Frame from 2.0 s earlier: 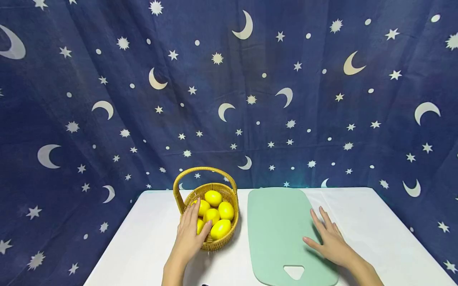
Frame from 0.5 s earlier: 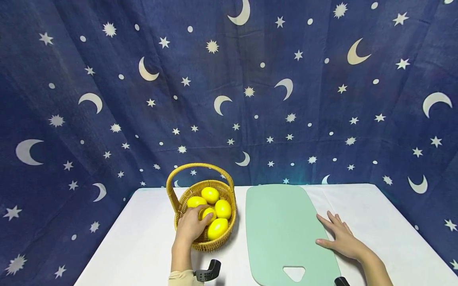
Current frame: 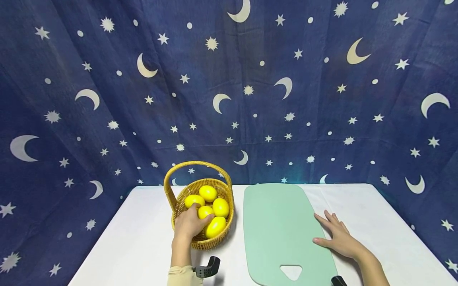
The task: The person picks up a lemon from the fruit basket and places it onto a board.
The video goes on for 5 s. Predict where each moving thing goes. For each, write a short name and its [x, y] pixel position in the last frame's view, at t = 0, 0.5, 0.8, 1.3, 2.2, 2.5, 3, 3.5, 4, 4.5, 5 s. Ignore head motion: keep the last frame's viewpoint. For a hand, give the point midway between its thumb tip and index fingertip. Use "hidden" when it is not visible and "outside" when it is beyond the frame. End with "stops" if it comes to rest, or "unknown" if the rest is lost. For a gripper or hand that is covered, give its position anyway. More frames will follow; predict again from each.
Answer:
yellow lemon: [205, 213] [204, 210] [214, 208] [234, 210] [261, 194] [260, 191] [254, 193] stops
left hand: [207, 212] [206, 210] [216, 208] [237, 211] [262, 195] [262, 192] [255, 193] [255, 195] [255, 194] [256, 191] [266, 206]

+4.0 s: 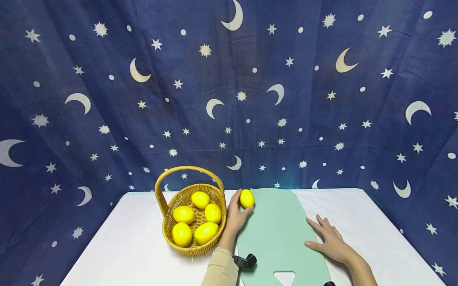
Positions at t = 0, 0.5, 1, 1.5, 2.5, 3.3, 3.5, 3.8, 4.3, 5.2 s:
left hand: [248, 199] [249, 196] [259, 210] [204, 192] [217, 206] [216, 212] stops

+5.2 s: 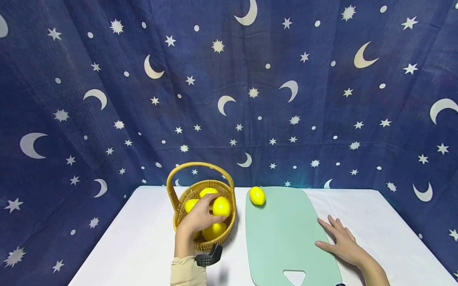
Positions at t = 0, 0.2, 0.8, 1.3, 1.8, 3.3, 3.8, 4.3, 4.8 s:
yellow lemon: [221, 207] [222, 209] [241, 216] [256, 204] [263, 210] [259, 215] stops
left hand: [224, 207] [225, 209] [244, 216] [259, 204] [265, 209] [261, 216] [260, 215] [259, 215] [242, 211]

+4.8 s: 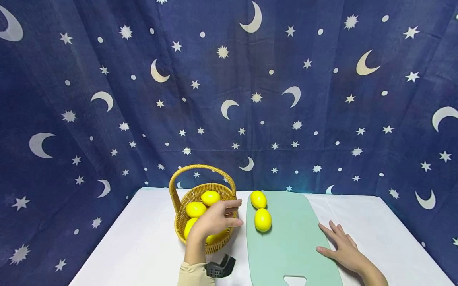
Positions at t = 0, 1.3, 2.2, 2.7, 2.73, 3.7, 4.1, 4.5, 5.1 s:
yellow lemon: [196, 210] [203, 210] [206, 211] [207, 211] [207, 211] [208, 211] [206, 209] [212, 206] [230, 220]
left hand: [244, 214] [205, 208] [210, 210] [208, 209] [209, 209] [209, 211] [209, 208] [214, 206] [234, 222]

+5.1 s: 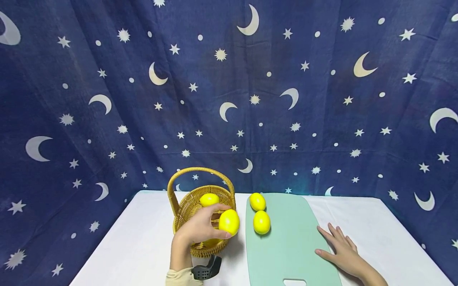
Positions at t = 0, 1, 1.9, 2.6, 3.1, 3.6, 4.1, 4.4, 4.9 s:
yellow lemon: [229, 222] [251, 240] [255, 246] stops
left hand: [232, 224] [255, 242] [257, 249] [259, 248] [258, 246] [258, 247] [246, 232] [211, 222] [193, 230]

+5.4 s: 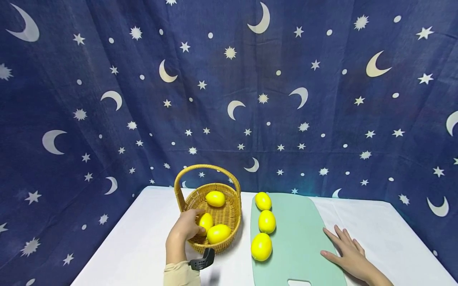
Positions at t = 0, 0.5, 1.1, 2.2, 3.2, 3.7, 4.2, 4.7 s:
yellow lemon: [205, 223] [211, 216] [216, 214] [217, 214] [217, 207] [228, 205] [233, 207] [245, 211]
left hand: [207, 222] [211, 215] [214, 215] [218, 214] [219, 207] [230, 206] [235, 208] [248, 211]

